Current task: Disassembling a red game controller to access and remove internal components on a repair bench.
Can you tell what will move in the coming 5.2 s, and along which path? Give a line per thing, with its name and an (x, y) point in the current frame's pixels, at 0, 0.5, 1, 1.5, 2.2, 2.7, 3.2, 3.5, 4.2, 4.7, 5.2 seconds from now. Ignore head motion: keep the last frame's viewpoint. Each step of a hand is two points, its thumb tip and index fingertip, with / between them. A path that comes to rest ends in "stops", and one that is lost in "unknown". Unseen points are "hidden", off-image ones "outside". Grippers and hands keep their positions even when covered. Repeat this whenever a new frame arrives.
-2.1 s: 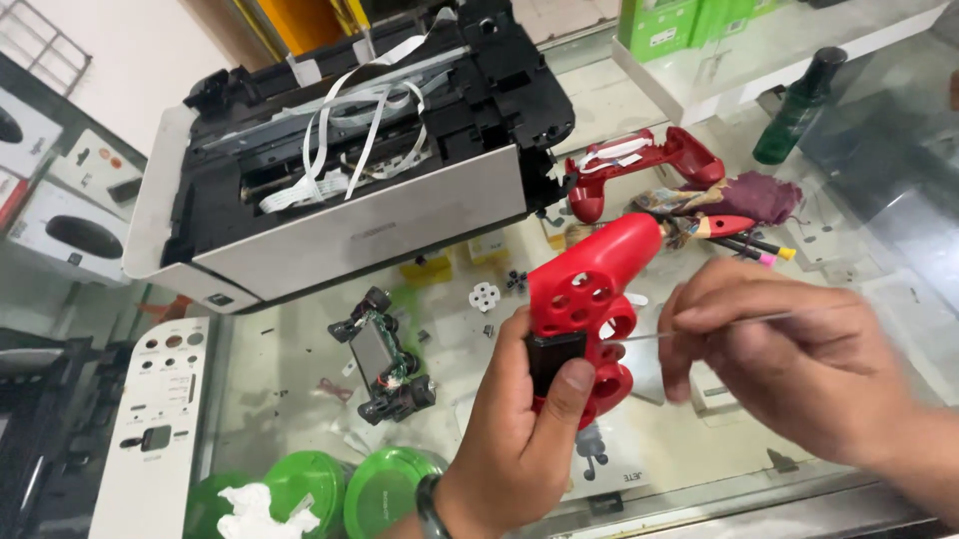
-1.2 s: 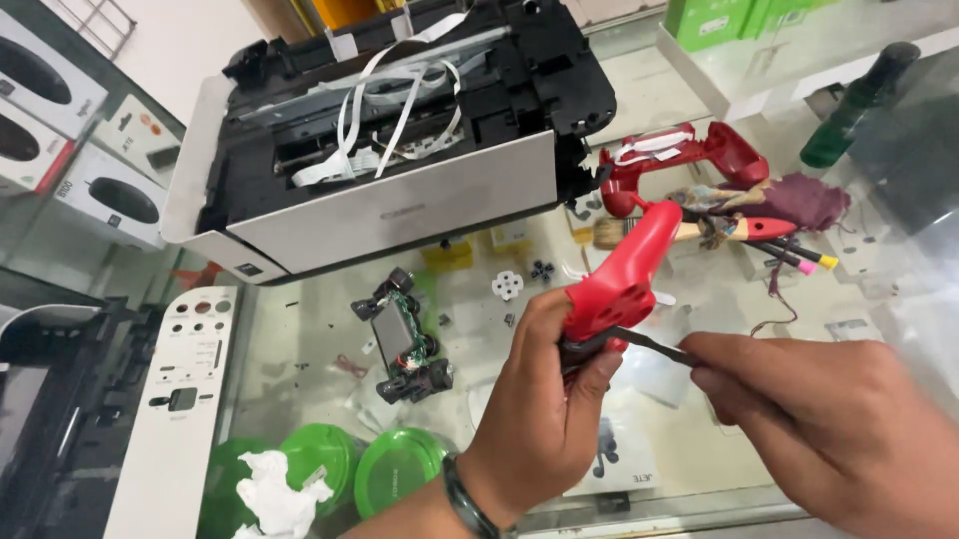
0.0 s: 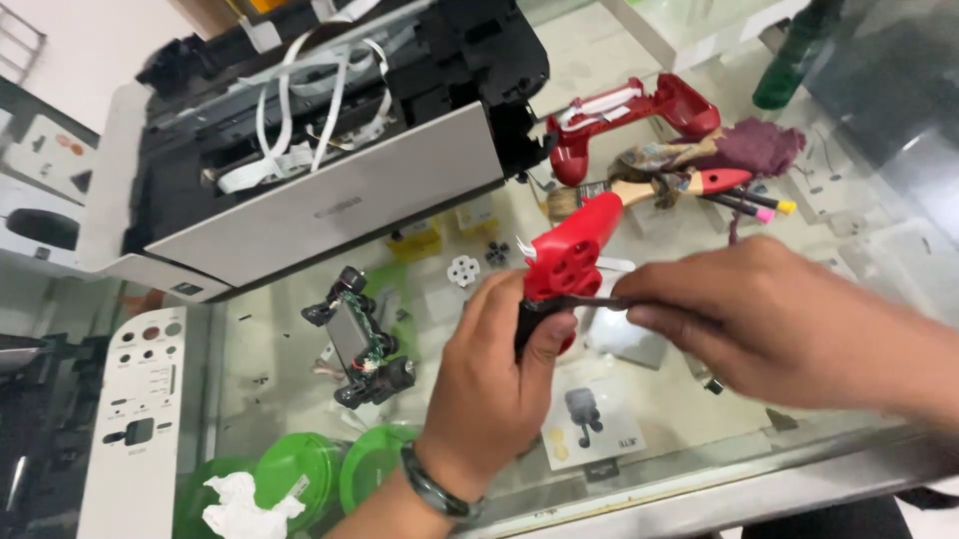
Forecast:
red controller front shell: (569, 269) (558, 287) (571, 288) (585, 291) (582, 288) (562, 285) (567, 287) (571, 299) (493, 269) (526, 266) (566, 244)
flat metal pry tool: (611, 302) (607, 285) (628, 330) (611, 344) (611, 350) (586, 357) (605, 341) (636, 308) (596, 247) (634, 251) (634, 251)
black controller touchpad: (535, 317) (512, 313) (513, 336) (535, 331) (529, 339) (515, 341) (518, 341) (524, 327) (479, 296) (515, 297) (578, 288)
left hand: (560, 318)/(553, 278) (528, 312)/(544, 280) (569, 345)/(544, 291) (572, 335)/(559, 299) (559, 348)/(542, 300) (547, 339)/(532, 299) (552, 337)/(544, 294) (539, 325)/(554, 301) (461, 276)/(462, 235) (481, 286)/(482, 247) (532, 314)/(512, 264)
right hand: (636, 322)/(613, 311) (665, 302)/(633, 269) (695, 348)/(654, 326) (667, 357)/(666, 351) (721, 394)/(668, 373) (679, 415)/(642, 387) (710, 397)/(667, 364) (753, 379)/(691, 334) (638, 284)/(634, 278) (611, 283)/(601, 262) (736, 180)/(664, 148)

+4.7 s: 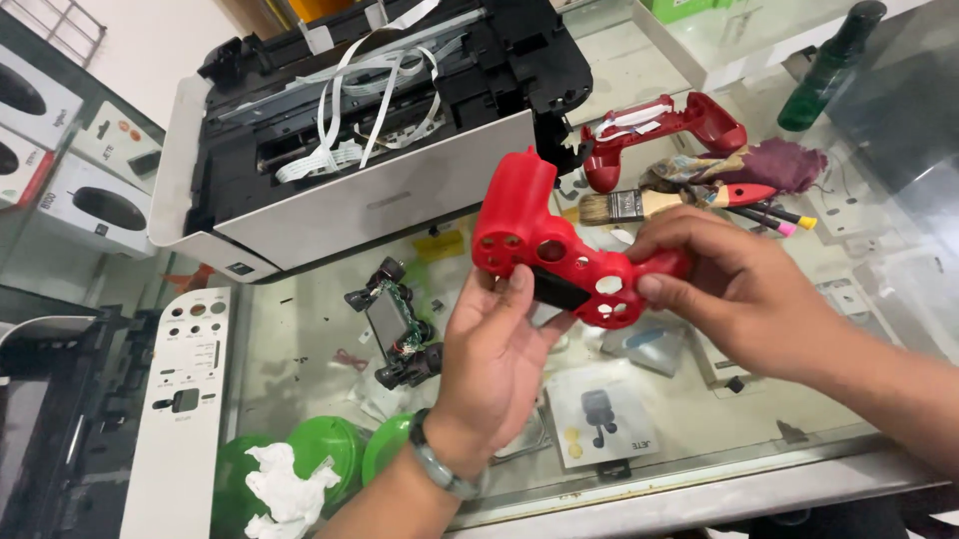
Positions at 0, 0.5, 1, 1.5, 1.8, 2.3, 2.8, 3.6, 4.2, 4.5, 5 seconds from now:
red controller front shell: (566, 262) (605, 244) (617, 253) (595, 274) (599, 282) (598, 284) (590, 287) (609, 341) (620, 317) (629, 327) (614, 316)
black controller touchpad: (554, 290) (615, 284) (641, 280) (628, 291) (635, 306) (635, 302) (632, 302) (587, 312) (582, 315) (589, 323) (577, 320)
left hand: (526, 278)/(527, 243) (571, 306)/(552, 261) (621, 323)/(544, 217) (622, 343)/(578, 330) (626, 359)/(583, 342) (622, 362)/(586, 349) (626, 362)/(581, 350) (607, 334)/(568, 258) (612, 320)/(570, 302) (630, 333)/(567, 313) (615, 323)/(552, 311)
right hand: (644, 282)/(635, 263) (769, 191)/(698, 162) (655, 287)/(652, 219) (639, 317)/(609, 317) (649, 340)/(605, 316) (641, 342)/(619, 318) (640, 329)/(603, 297) (629, 341)/(588, 297) (619, 334)/(666, 328) (621, 346)/(674, 338) (619, 336)/(671, 317)

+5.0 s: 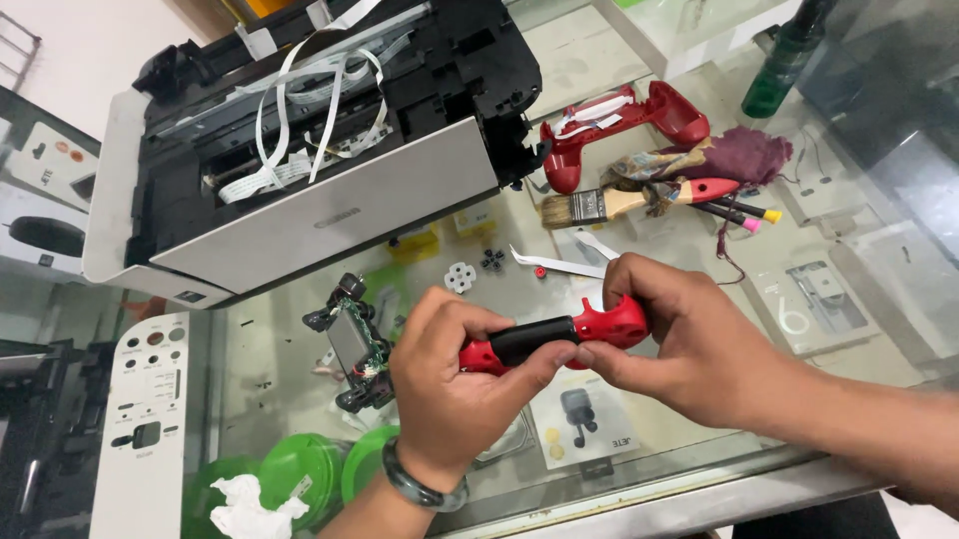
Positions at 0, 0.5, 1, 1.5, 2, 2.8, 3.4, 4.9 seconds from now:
red controller front shell: (569, 332) (565, 333) (572, 342) (565, 362) (565, 360) (562, 370) (562, 360) (544, 302)
black controller touchpad: (532, 338) (532, 339) (530, 349) (531, 366) (526, 360) (523, 367) (523, 354) (567, 343)
left hand: (567, 344)/(502, 334) (565, 345)/(497, 337) (559, 364)/(524, 338) (551, 373)/(526, 372) (555, 366)/(505, 370) (547, 375)/(503, 375) (544, 356)/(510, 359) (543, 350)/(537, 301)
right hand: (578, 350)/(630, 328) (574, 351)/(630, 326) (562, 364)/(607, 348) (561, 381)/(609, 377) (572, 377)/(605, 372) (578, 390)/(599, 380) (576, 379)/(600, 375) (583, 323)/(610, 334)

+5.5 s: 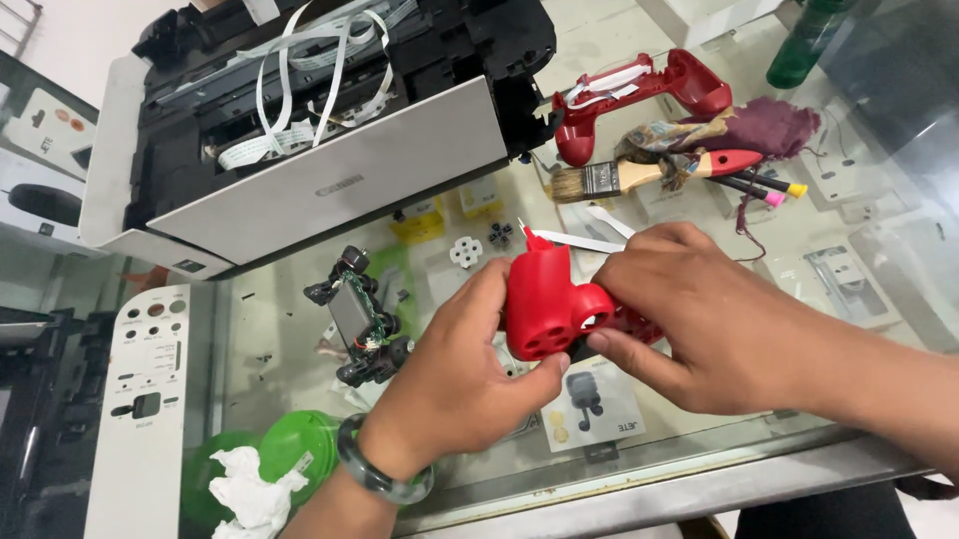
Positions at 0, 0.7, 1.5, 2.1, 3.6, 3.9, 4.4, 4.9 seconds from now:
red controller front shell: (562, 307) (558, 294) (564, 350) (565, 355) (576, 344) (569, 359) (581, 342) (584, 360)
black controller touchpad: (581, 347) (577, 342) (594, 391) (598, 399) (595, 315) (619, 328) (633, 337) (610, 344)
left hand: (562, 353)/(544, 300) (556, 312)/(513, 232) (539, 288)/(504, 326) (536, 294)/(501, 337) (543, 309)/(540, 264) (545, 321)/(553, 275) (564, 344)/(542, 305) (540, 346)/(563, 302)
right hand: (592, 341)/(632, 335) (588, 333)/(609, 322) (552, 396)/(618, 361) (556, 399)/(632, 378) (599, 317)/(585, 318) (580, 343)/(603, 351) (591, 347)/(632, 354) (620, 335)/(633, 376)

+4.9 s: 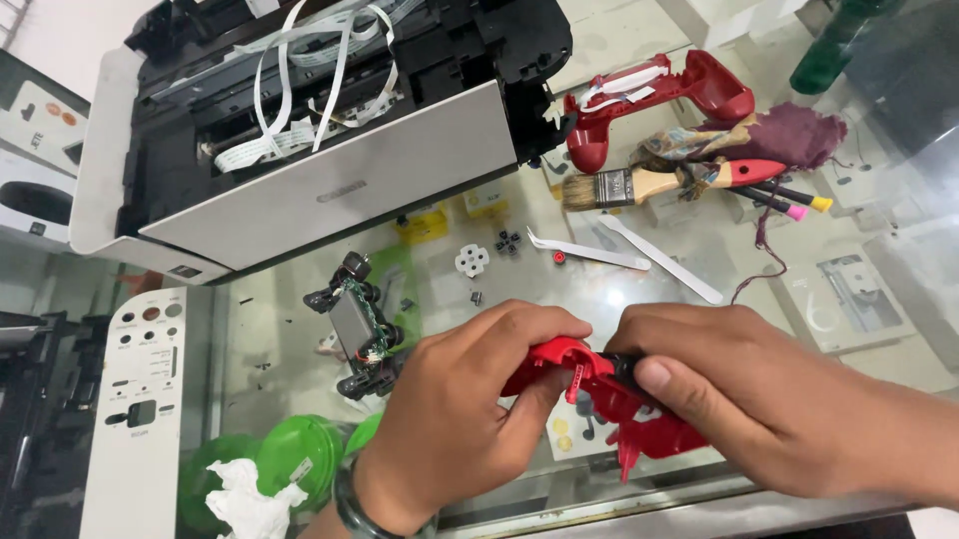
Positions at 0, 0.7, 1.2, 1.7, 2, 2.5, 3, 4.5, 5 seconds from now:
red controller front shell: (602, 389) (608, 379) (603, 379) (631, 373) (613, 365) (602, 380) (596, 391) (591, 391) (592, 380)
black controller touchpad: (629, 371) (618, 341) (605, 337) (624, 314) (613, 296) (621, 322) (615, 334) (618, 321) (617, 335)
left hand: (556, 372)/(582, 328) (567, 367)/(560, 308) (560, 356)/(559, 305) (582, 358)/(564, 302) (567, 344)/(559, 292) (555, 352)/(558, 297) (552, 358)/(560, 308) (516, 350)/(566, 315) (528, 329)/(557, 305)
right hand: (643, 365)/(652, 404) (629, 333)/(616, 329) (608, 332)/(642, 356) (633, 279)/(687, 327) (618, 286)/(617, 309) (624, 302)/(614, 335) (624, 333)/(610, 347) (637, 323)/(620, 303) (629, 334)/(605, 333)

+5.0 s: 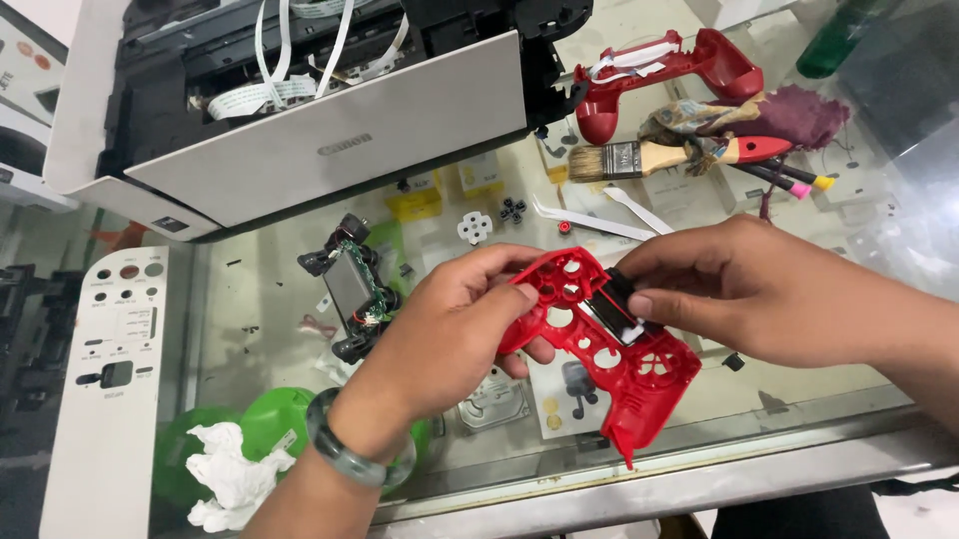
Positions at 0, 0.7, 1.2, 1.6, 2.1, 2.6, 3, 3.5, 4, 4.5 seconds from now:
red controller front shell: (596, 344) (579, 326) (567, 309) (569, 310) (564, 297) (578, 318) (575, 322) (574, 334) (566, 335) (561, 327)
black controller touchpad: (620, 304) (620, 315) (635, 299) (644, 276) (657, 236) (631, 309) (627, 313) (622, 322) (626, 327) (624, 334)
left hand: (535, 290)/(562, 271) (516, 267)/(551, 251) (517, 241)/(529, 243) (503, 237)/(521, 240) (489, 242)/(504, 235) (512, 252)/(526, 251) (515, 255)/(528, 254) (519, 251)/(530, 260) (519, 250)/(527, 257) (524, 267)/(528, 262)
right hand: (633, 302)/(607, 303) (634, 374)/(621, 315) (632, 334)/(638, 303) (650, 299)/(697, 290) (664, 241)/(712, 257) (638, 319)/(656, 299) (645, 336)/(649, 297) (639, 347)/(645, 304) (636, 370)/(645, 314) (633, 374)/(616, 297)

